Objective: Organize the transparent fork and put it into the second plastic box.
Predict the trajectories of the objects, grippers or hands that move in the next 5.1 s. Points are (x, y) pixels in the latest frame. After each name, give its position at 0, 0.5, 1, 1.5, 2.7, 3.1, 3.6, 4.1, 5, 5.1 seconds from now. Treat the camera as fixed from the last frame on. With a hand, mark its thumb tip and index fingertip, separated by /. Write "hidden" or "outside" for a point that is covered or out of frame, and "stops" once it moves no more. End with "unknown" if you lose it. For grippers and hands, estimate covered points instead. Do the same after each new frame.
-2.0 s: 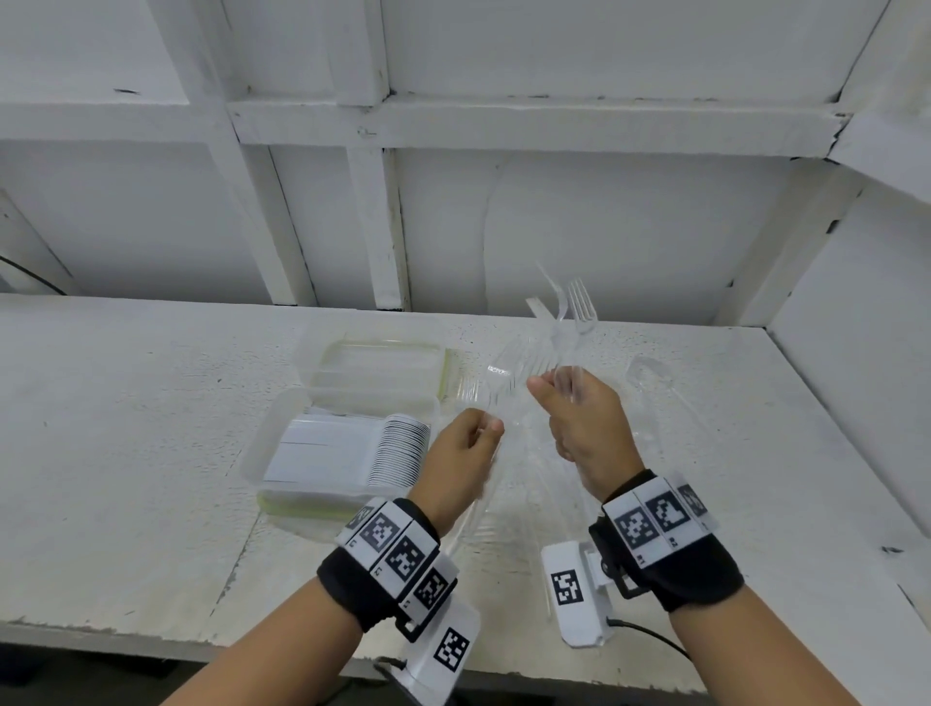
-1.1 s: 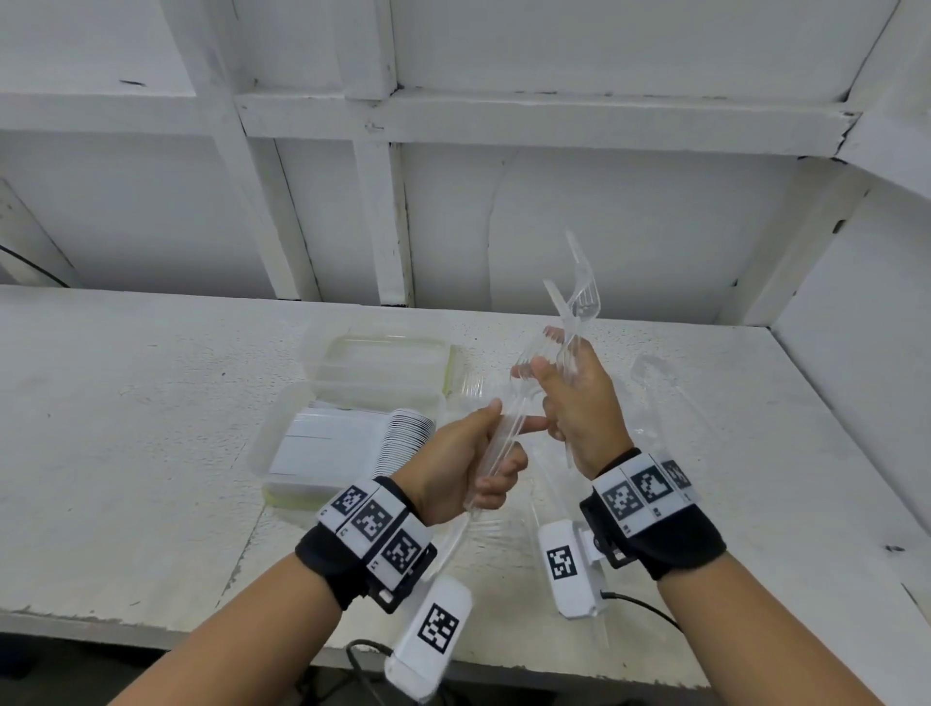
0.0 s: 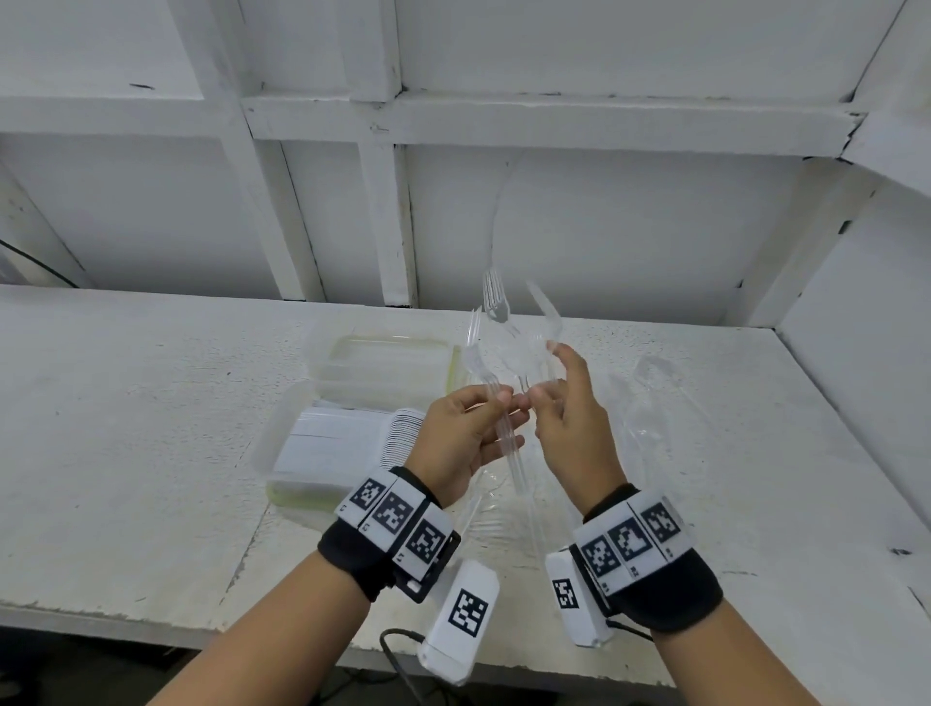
bunch of clear plastic forks: (503, 390) (506, 384) (506, 387) (504, 395) (492, 401) (489, 392) (460, 366) (396, 311) hidden hidden
left hand: (513, 392)/(519, 393) (516, 394)/(531, 386) (514, 397)/(530, 394) (515, 401)/(535, 405) (502, 389)/(509, 388) (503, 389)/(515, 394) (466, 356)/(476, 362) (326, 304)/(329, 315) (307, 343)/(311, 355) (307, 343)/(311, 356)
right hand: (540, 387)/(540, 350) (520, 391)/(506, 382) (523, 394)/(516, 395) (528, 397)/(507, 390) (540, 382)/(527, 369) (508, 389)/(494, 361) (469, 385)/(470, 353) (428, 325)/(425, 309) (399, 358)/(386, 367) (402, 358)/(384, 369)

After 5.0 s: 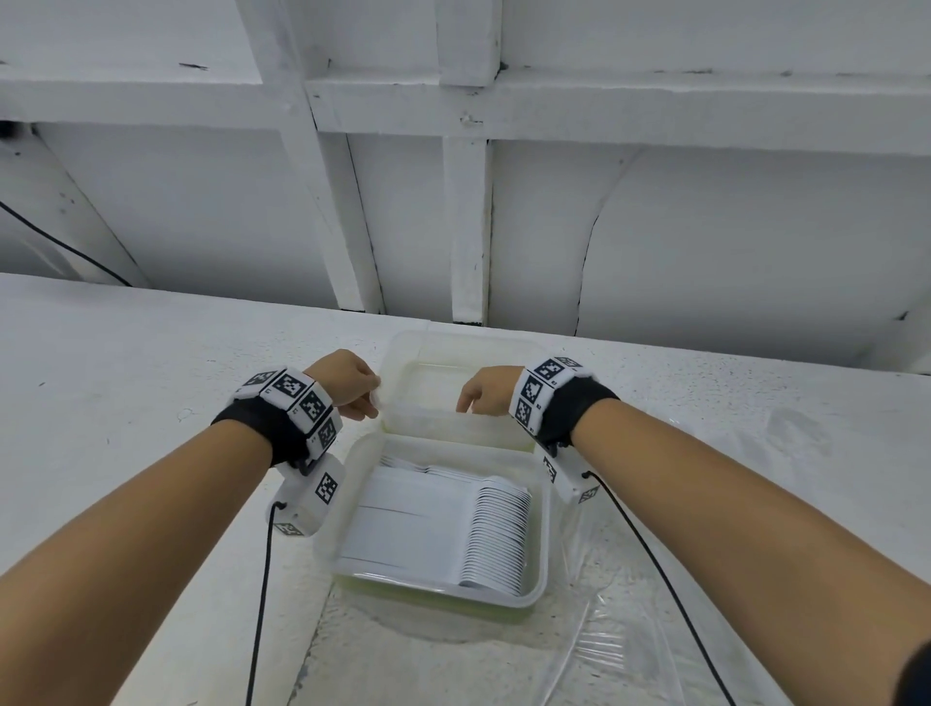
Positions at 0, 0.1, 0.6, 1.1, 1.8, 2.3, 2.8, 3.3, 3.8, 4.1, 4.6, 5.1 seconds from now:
left hand: (373, 379)/(378, 395) (374, 379)/(378, 396) (436, 328)/(436, 339) (701, 629)/(653, 647) (632, 568)/(625, 585) (637, 532)/(638, 541) (608, 539)/(613, 549) (629, 583)/(618, 587) (595, 577)/(595, 581) (616, 549)/(609, 576) (618, 535)/(620, 545) (639, 550)/(629, 568)
right hand: (480, 402)/(461, 408) (483, 402)/(459, 410) (546, 386)/(525, 379) (729, 611)/(703, 589) outside (702, 655)/(697, 661) (698, 595)/(710, 596) (704, 525)/(707, 552) (760, 560)/(749, 574) (701, 527)/(722, 546) (676, 531)/(719, 559) (773, 532)/(775, 547)

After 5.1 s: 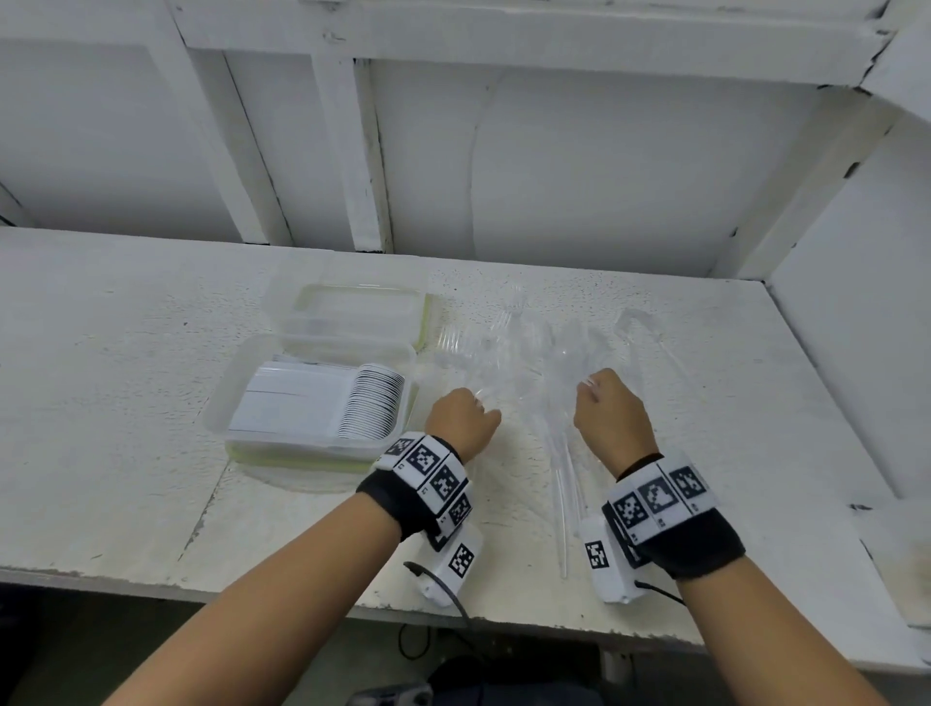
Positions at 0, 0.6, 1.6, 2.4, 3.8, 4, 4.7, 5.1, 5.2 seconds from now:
bunch of clear plastic forks: hidden (554, 377) (505, 392) (502, 402) (485, 406) stops
left hand: (492, 413)/(476, 421) (510, 403)/(512, 401) (483, 392)/(505, 409) (501, 404)/(522, 417) (493, 398)/(497, 394) (495, 396)/(498, 393) (498, 397)/(512, 398) (495, 389)/(508, 397) (491, 388)/(501, 396)
right hand: (585, 382)/(587, 393) (530, 365)/(536, 383) (515, 353)/(513, 355) (519, 340)/(519, 336) (521, 372)/(508, 390) (513, 379)/(509, 368) (499, 379)/(495, 367) (503, 382)/(487, 351) (504, 379)/(488, 348)

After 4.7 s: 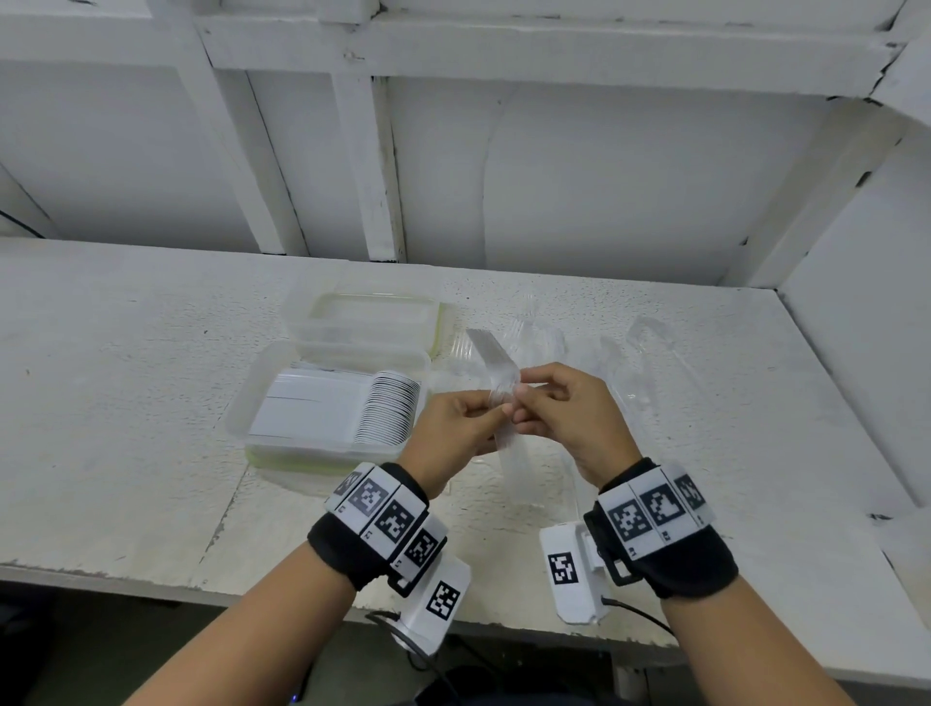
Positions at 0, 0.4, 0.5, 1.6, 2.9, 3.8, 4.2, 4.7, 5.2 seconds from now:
bunch of clear plastic forks: (505, 408) (503, 404) (506, 409) (482, 356) (365, 280) (346, 322) (371, 313) hidden hidden
left hand: (514, 403)/(527, 404) (511, 395)/(523, 404) (507, 394)/(516, 402) (469, 327)/(477, 323) (282, 275)/(279, 294) (290, 295)/(292, 306) (355, 229)/(361, 233) (560, 450)/(542, 454) (545, 409)/(531, 437)
right hand: (514, 385)/(510, 374) (518, 388)/(502, 358) (519, 386)/(503, 355) (509, 372)/(483, 392) (379, 283)/(382, 274) (375, 307)/(364, 312) (408, 270)/(398, 271) (600, 417)/(585, 414) (602, 421)/(589, 429)

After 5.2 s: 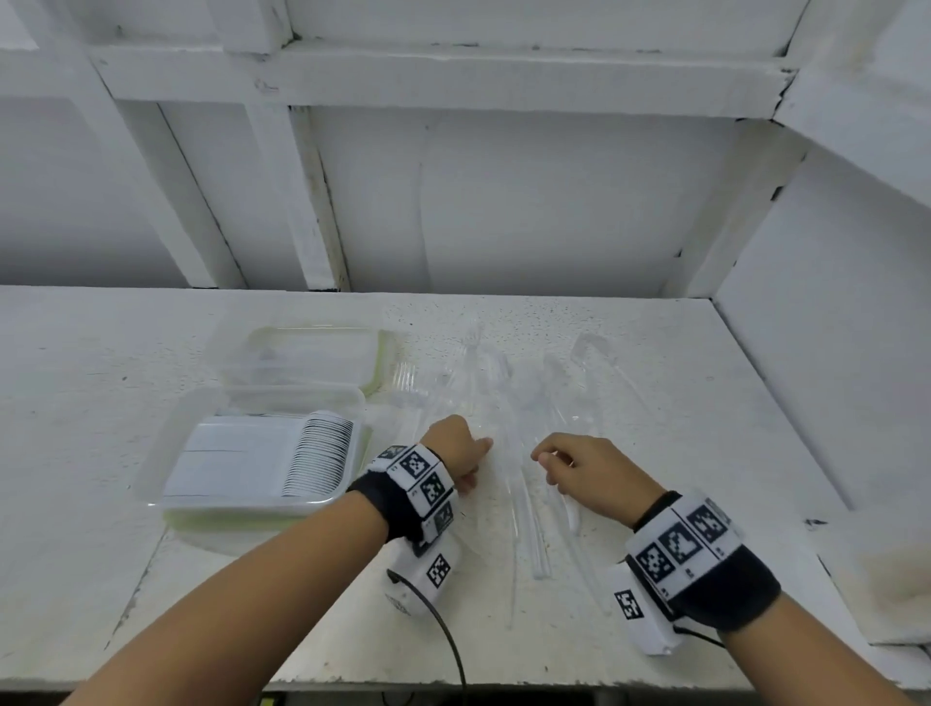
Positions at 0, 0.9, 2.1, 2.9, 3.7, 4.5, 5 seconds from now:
left hand: (488, 438)/(474, 469) (460, 439)/(448, 452) (467, 422)/(470, 443) (499, 465)/(481, 484) (416, 434)/(423, 459) (446, 445)/(453, 469) (455, 454)/(457, 475)
right hand: (541, 450)/(530, 458) (535, 425)/(515, 419) (523, 449)/(535, 464) (540, 436)/(531, 445) (484, 464)/(502, 475) (464, 402)/(485, 430) (461, 416)/(471, 435)

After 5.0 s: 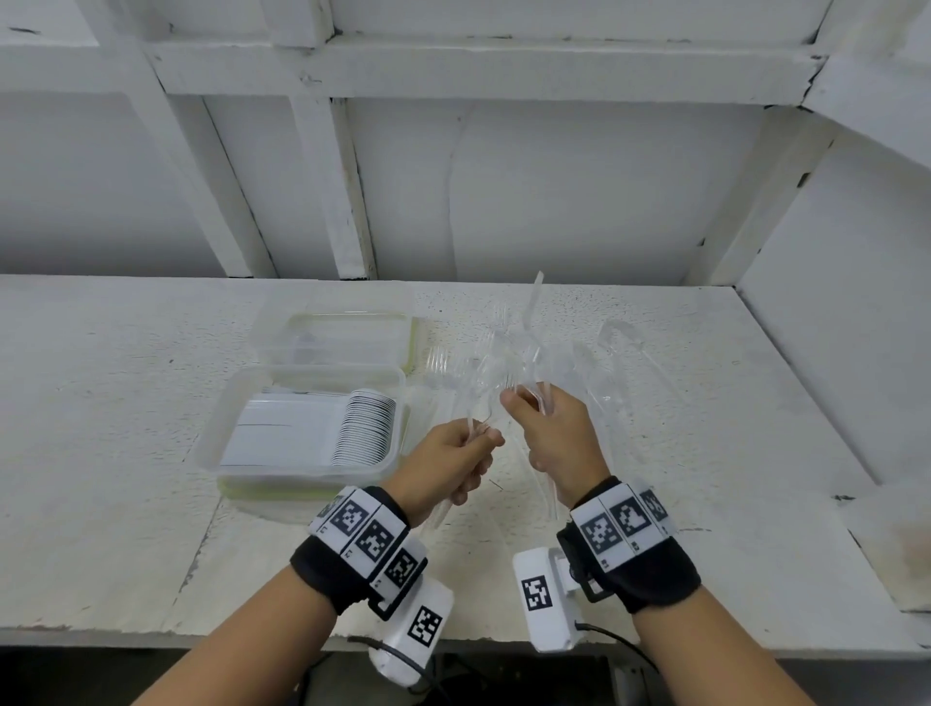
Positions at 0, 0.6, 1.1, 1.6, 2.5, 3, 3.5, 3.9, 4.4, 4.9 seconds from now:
bunch of clear plastic forks: (521, 396) (506, 411) (499, 414) (500, 409) (491, 391) (473, 422) (474, 398) (416, 305) (316, 270) (328, 320)
left hand: (497, 426)/(499, 446) (493, 420)/(522, 448) (479, 393)/(523, 449) (513, 408)/(549, 426) (505, 384)/(534, 397) (484, 382)/(499, 391) (475, 366)/(501, 366) (417, 283)/(448, 290) (264, 263)/(273, 294) (261, 321)/(261, 330)
right hand: (504, 390)/(513, 408) (506, 388)/(512, 383) (501, 391)/(502, 388) (494, 376)/(496, 370) (507, 373)/(505, 382) (526, 353)/(532, 332) (482, 397)/(468, 375) (428, 324)/(406, 282) (337, 279)/(332, 261) (351, 319)/(346, 308)

